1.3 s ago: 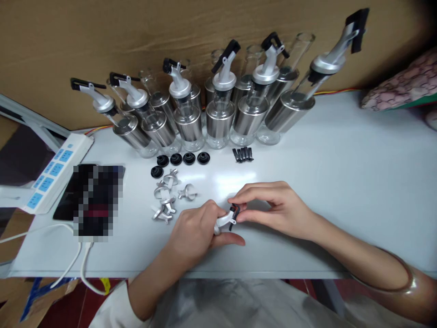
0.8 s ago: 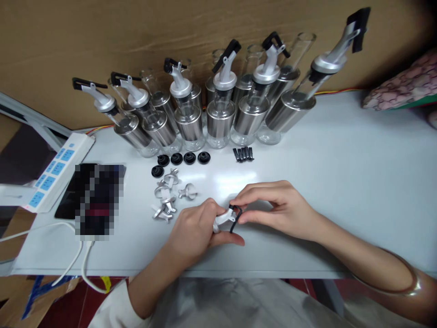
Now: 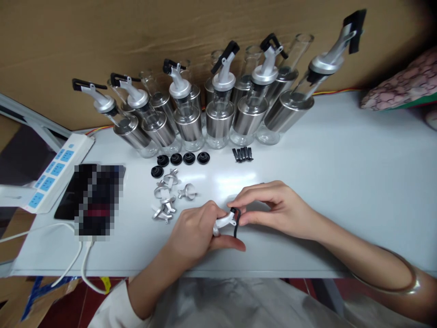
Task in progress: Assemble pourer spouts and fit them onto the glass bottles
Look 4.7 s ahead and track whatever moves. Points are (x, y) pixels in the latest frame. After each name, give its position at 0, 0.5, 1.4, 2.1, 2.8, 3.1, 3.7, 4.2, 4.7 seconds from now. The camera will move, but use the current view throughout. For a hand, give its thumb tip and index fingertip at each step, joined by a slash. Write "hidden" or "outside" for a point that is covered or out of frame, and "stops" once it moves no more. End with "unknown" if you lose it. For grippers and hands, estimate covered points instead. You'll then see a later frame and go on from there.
silver pourer spout with black lever cap: (226, 220) (226, 220) (228, 221) (229, 223) (230, 225) (228, 223) (224, 217) (234, 235) (231, 208)
left hand: (248, 249)/(223, 219) (245, 241)/(221, 219) (247, 240)/(224, 221) (248, 246)/(226, 224) (239, 233)/(226, 225) (241, 236)/(226, 220) (226, 220)/(225, 216) (244, 245)/(234, 231) (225, 228)/(224, 194)
right hand: (236, 222)/(229, 212) (235, 224)/(227, 211) (234, 226)/(232, 216) (235, 229)/(235, 221) (234, 229)/(234, 220) (237, 224)/(228, 213) (238, 216)/(225, 206) (243, 242)/(235, 228) (250, 211)/(242, 203)

